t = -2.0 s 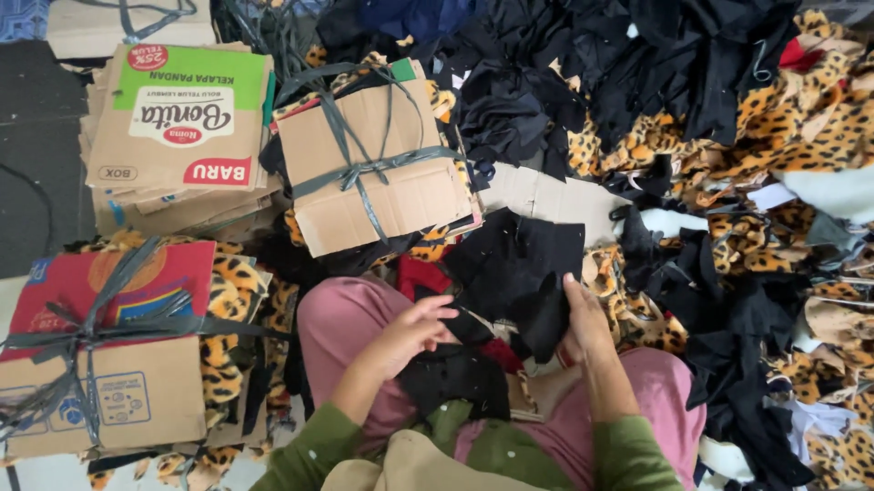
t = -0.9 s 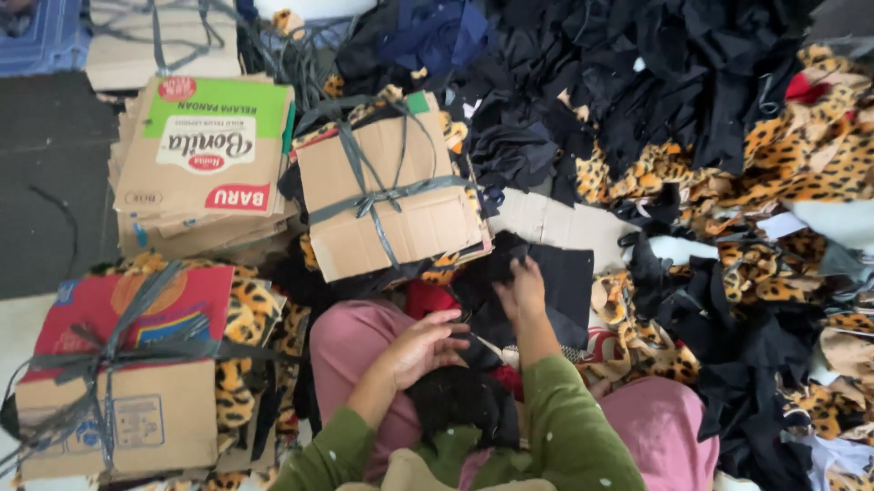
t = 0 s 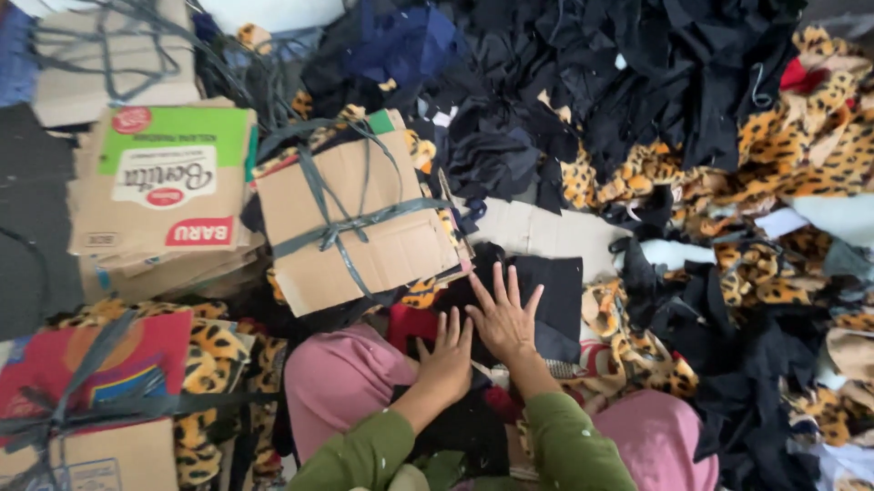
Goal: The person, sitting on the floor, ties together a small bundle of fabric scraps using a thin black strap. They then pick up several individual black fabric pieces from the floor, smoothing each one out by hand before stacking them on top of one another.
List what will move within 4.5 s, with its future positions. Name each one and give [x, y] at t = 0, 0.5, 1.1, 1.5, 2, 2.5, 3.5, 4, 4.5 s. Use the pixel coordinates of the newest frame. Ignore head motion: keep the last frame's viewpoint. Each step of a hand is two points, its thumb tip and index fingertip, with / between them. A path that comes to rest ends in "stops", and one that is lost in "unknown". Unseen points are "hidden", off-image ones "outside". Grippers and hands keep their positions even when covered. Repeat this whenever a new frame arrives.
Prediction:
black fabric piece: [464, 430] [464, 430] [464, 430] [470, 403] [480, 376] [475, 369] [458, 374] [518, 336] [526, 321]
left hand: [460, 364]/[468, 320] [474, 358]/[474, 317] [451, 330]/[451, 310] [450, 333]/[449, 312] [473, 350]/[477, 338] [472, 356]/[474, 335] [463, 348]/[466, 344] [506, 324]/[499, 308] [502, 352]/[500, 334]
right hand: [471, 307]/[471, 275] [477, 311]/[479, 285] [474, 423]/[473, 388] [497, 388]/[499, 373] [503, 359]/[509, 347] [487, 369]/[479, 349] [462, 354]/[465, 347] [551, 281]/[560, 288] [562, 334]/[567, 332]

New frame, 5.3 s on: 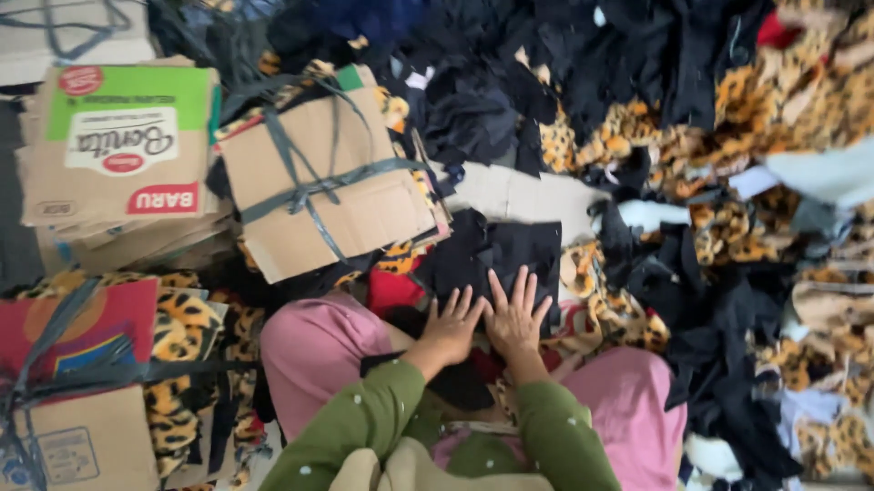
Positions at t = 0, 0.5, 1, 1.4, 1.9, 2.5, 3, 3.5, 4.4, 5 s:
black fabric piece: [503, 270] [494, 300] [494, 300] [494, 300] [494, 300] hidden hidden hidden hidden hidden
black fabric piece: [457, 386] [457, 386] [437, 372] [468, 342] [469, 343] [466, 290] [465, 291] [484, 287] stops
left hand: [466, 339]/[479, 298] [439, 308]/[440, 287] [423, 292]/[423, 277] [433, 298]/[432, 284] [460, 330]/[459, 319] [445, 304]/[441, 284] [450, 334]/[457, 301] [450, 315]/[457, 296] [573, 359]/[581, 336] [567, 362]/[573, 341]
right hand: [481, 300]/[491, 271] [478, 308]/[488, 279] [458, 344]/[454, 341] [493, 324]/[498, 314] [480, 340]/[481, 320] [480, 309]/[500, 279] [459, 311]/[462, 279] [458, 310]/[463, 278] [608, 344]/[614, 335] [703, 371]/[713, 374]

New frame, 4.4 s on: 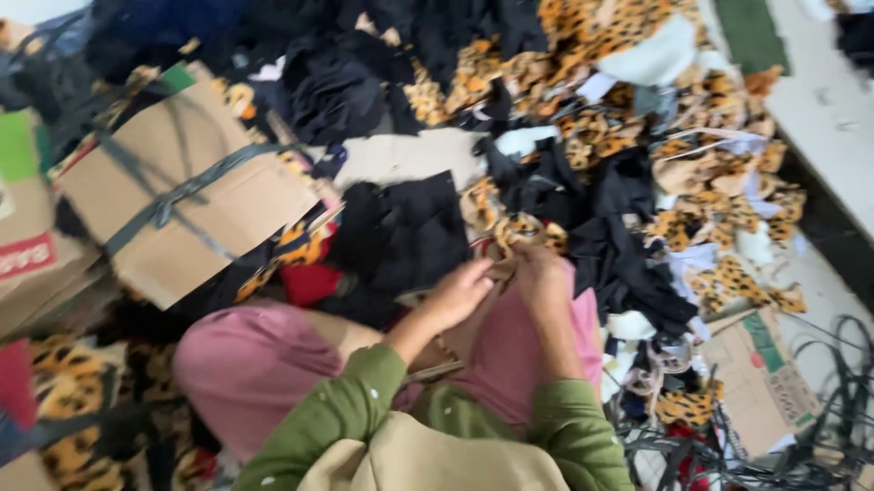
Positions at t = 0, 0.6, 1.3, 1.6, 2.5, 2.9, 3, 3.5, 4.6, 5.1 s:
black fabric strip: hidden [610, 249] [609, 261] [597, 223] [435, 272] [421, 284] [425, 291] [440, 242] [405, 215] [413, 222]
left hand: [486, 280]/[489, 260] [484, 286]/[486, 267] [421, 290]/[427, 273] [409, 299]/[414, 281] [427, 303]/[425, 274] [400, 317]/[398, 298] [399, 316]/[400, 297] [379, 303]/[379, 283] [400, 267]/[390, 231] [403, 284]/[396, 244]
right hand: [514, 258]/[516, 248] [604, 258]/[613, 258] [622, 260]/[632, 260] [621, 219]/[621, 218] [451, 249]/[446, 241] [437, 267]/[431, 238] [447, 269]/[446, 243] [452, 214]/[459, 200] [399, 240]/[404, 213] [400, 244]/[405, 218]

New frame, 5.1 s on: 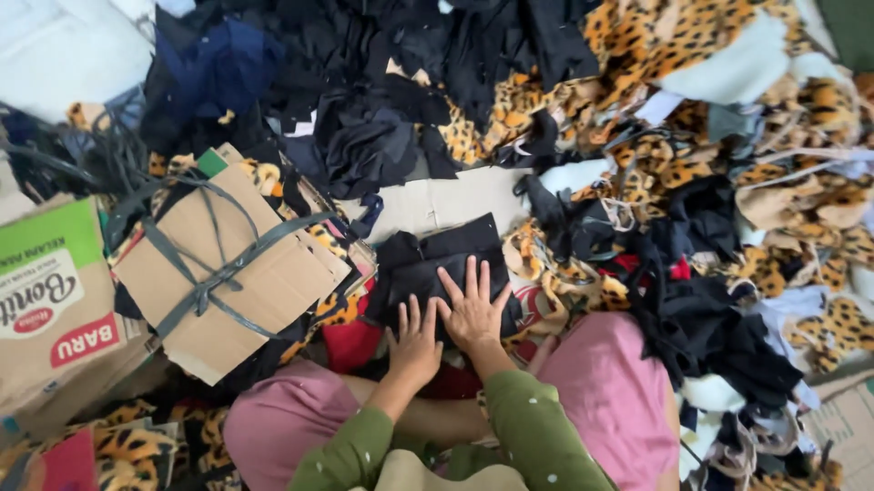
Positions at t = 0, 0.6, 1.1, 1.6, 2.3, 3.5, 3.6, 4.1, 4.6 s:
black fabric piece: hidden [686, 319] [485, 360] [384, 425] [399, 349] [425, 308] [428, 300] [444, 305] [443, 309]
left hand: [440, 344]/[432, 300] [562, 379]/[570, 327] [455, 348]/[468, 338] [372, 357]/[393, 341] [376, 352]/[383, 332] [420, 344]/[404, 307] [421, 344]/[405, 305] [443, 360]/[432, 315] [597, 375]/[613, 327]
right hand: [436, 300]/[440, 271] [649, 322]/[682, 304] [476, 391]/[473, 382] [420, 400]/[417, 400] [450, 307]/[449, 312] [410, 318]/[403, 289] [408, 315]/[402, 287] [437, 314]/[427, 296] [666, 331]/[666, 318]

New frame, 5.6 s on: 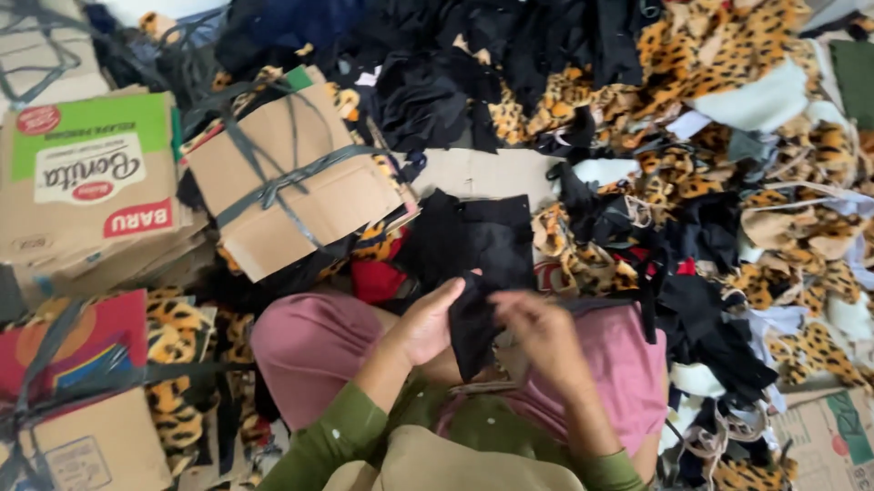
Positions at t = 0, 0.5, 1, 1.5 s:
black fabric piece: [474, 322] [436, 327] [447, 288] [447, 286]
left hand: [466, 284]/[480, 274] [424, 303]/[433, 281] [425, 303]/[432, 285] [416, 312]/[422, 288]
right hand: [501, 310]/[492, 303] [473, 306]/[472, 307] [468, 287]/[470, 279] [487, 331]/[478, 301]

